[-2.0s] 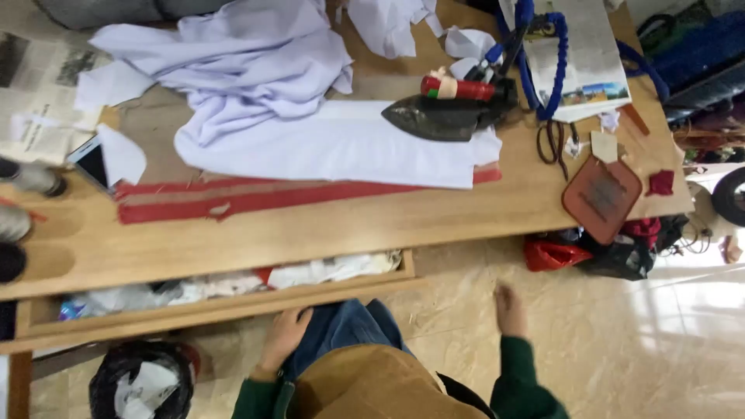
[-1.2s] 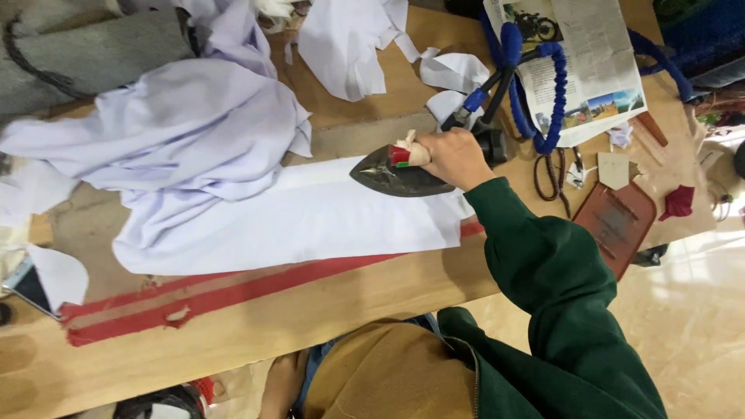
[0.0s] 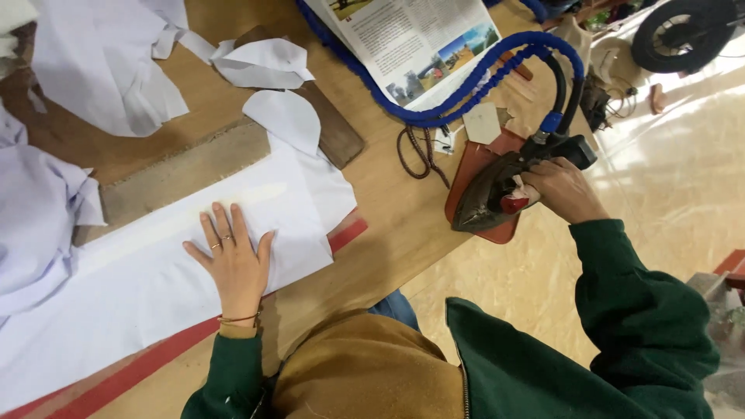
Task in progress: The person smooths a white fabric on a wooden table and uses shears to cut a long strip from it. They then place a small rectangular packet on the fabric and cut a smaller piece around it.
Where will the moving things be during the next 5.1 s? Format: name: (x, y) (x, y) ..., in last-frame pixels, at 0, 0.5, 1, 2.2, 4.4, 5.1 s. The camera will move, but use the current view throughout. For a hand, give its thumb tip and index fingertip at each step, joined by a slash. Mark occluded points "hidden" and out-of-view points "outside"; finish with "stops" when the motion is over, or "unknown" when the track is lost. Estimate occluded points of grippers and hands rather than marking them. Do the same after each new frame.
steam iron with red handle: (506, 190) (496, 190) (484, 200) (450, 207) stops
large white fabric: (128, 274) (128, 274) (112, 280) (90, 253) (26, 116) (100, 312)
left hand: (273, 233)/(234, 207) (266, 239)/(224, 217) (58, 270)/(26, 274) outside outside outside
right hand: (526, 184)/(523, 182) (521, 180)/(524, 175) (512, 204)/(500, 153) (265, 182)/(271, 164) (203, 160)/(198, 153) (252, 316)/(252, 302)

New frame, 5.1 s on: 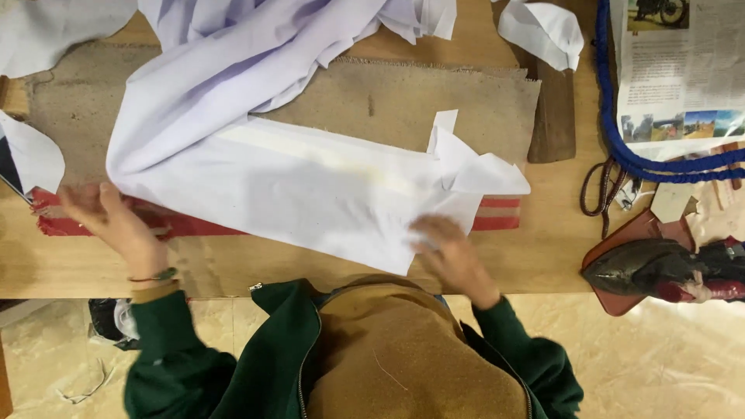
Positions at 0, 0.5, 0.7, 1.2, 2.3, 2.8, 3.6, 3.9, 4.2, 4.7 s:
large white fabric: (268, 157) (265, 163) (257, 166) (253, 162) (287, 173) (254, 164) (238, 122) (241, 116) (234, 126) (233, 140)
left hand: (105, 187)/(74, 182) (347, 227)/(345, 208) (337, 224)/(337, 207) (267, 198)/(252, 182) (285, 175)/(269, 159) (186, 114)/(173, 92) (244, 160)/(223, 128) (228, 142)/(204, 114) (176, 148)/(135, 120) (196, 144)/(171, 121)
right hand: (413, 243)/(410, 231) (418, 182)/(427, 178) (402, 223)/(404, 223) (359, 261)/(368, 264) (496, 166)/(504, 138) (399, 212)/(403, 184) (237, 87)/(223, 78) (248, 69)/(252, 64) (272, 117)/(254, 87) (225, 87)/(188, 83)

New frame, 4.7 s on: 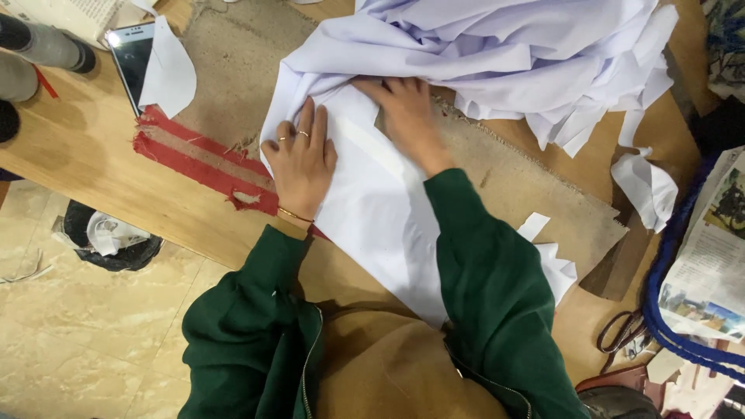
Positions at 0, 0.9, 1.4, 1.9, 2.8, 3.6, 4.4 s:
large white fabric: (355, 145) (407, 207) (417, 221) stops
large tailor's shears: (623, 329) (623, 329) (623, 329) (623, 329) (617, 384) (558, 390) (546, 352)
left hand: (327, 137)/(320, 107) (394, 183)/(387, 141) (467, 286)/(478, 257) (515, 389)/(516, 346) (483, 307)/(493, 275) (482, 323)/(497, 303) (489, 309)/(494, 297)
right hand: (384, 103)/(354, 83) (493, 299)/(517, 278) (442, 349)/(449, 335) (607, 347)/(628, 345) (591, 411)/(612, 408) outside/(542, 399) (570, 390)/(537, 343)

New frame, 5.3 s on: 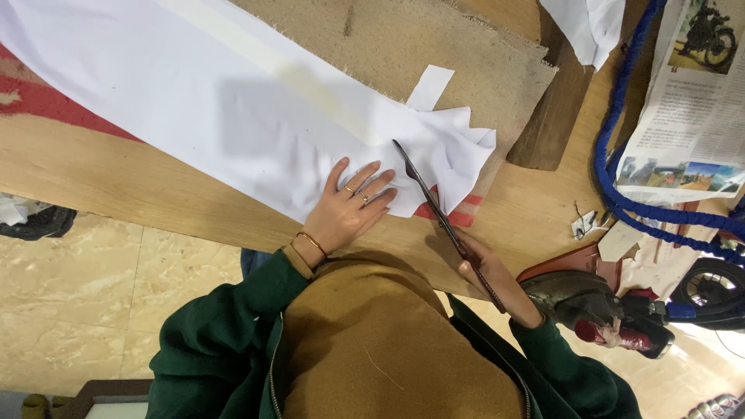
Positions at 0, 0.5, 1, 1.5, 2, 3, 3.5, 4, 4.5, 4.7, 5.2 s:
large tailor's shears: (448, 230) (446, 221) (463, 229) (476, 239) (445, 219) (440, 198) (435, 179) (430, 169) (413, 149) (412, 146) (393, 127)
left hand: (390, 204)/(396, 191) (392, 204)/(394, 188) (383, 175)/(381, 173) (391, 176)/(388, 172) (393, 179)/(389, 169) (392, 177)/(386, 159) (388, 177)/(382, 157) (340, 119)/(326, 82) (323, 109)/(302, 65) (301, 91)/(273, 49) (285, 83)/(253, 39)
right hand: (458, 256)/(442, 222) (458, 249)/(436, 216) (485, 261)/(451, 223) (501, 265)/(465, 233) (458, 252)/(446, 216) (441, 223)/(431, 196) (435, 207)/(428, 182) (432, 197)/(428, 176) (424, 183)/(417, 166) (424, 178)/(419, 157) (406, 159)/(400, 148)

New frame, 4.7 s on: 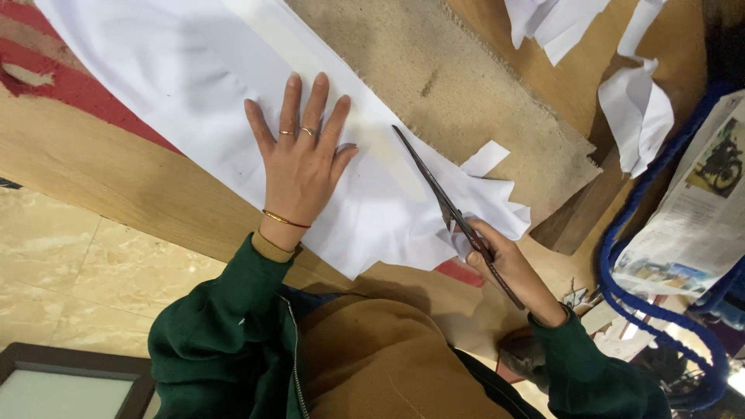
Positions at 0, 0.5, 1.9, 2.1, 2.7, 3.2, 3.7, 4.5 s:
large tailor's shears: (459, 218) (448, 198) (407, 143) (402, 136) (389, 114) (369, 85) (364, 68) (358, 38)
left hand: (365, 142)/(350, 96) (349, 129)/(333, 83) (253, 37)/outside (254, 36)/outside (252, 11)/outside (214, 3)/outside outside outside
right hand: (464, 251)/(456, 222) (452, 231)/(442, 212) (414, 178)/(408, 160) (409, 171)/(405, 153) (397, 147)/(391, 128) (376, 116)/(374, 96) (373, 100)/(370, 80) (371, 71)/(371, 49)

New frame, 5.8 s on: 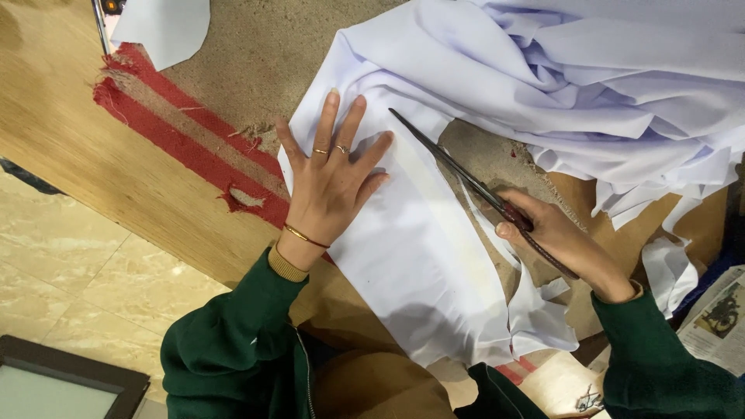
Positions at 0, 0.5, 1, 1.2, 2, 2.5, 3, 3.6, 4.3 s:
large tailor's shears: (487, 196) (488, 193) (508, 256) (526, 349) (556, 417) (586, 357) (592, 330) (592, 321) (588, 330)
left hand: (391, 168)/(387, 136) (390, 170)/(383, 125) (413, 241)/(413, 198) (428, 297)/(440, 261) (469, 363)/(490, 337) (482, 366)/(497, 337) stops
right hand: (495, 226)/(488, 201) (494, 223)/(492, 198) (513, 299)/(506, 273) (529, 391)/(508, 357) outside/(542, 401) (607, 398)/(582, 347) (621, 367)/(583, 320) (622, 354)/(582, 313) (613, 360)/(584, 328)

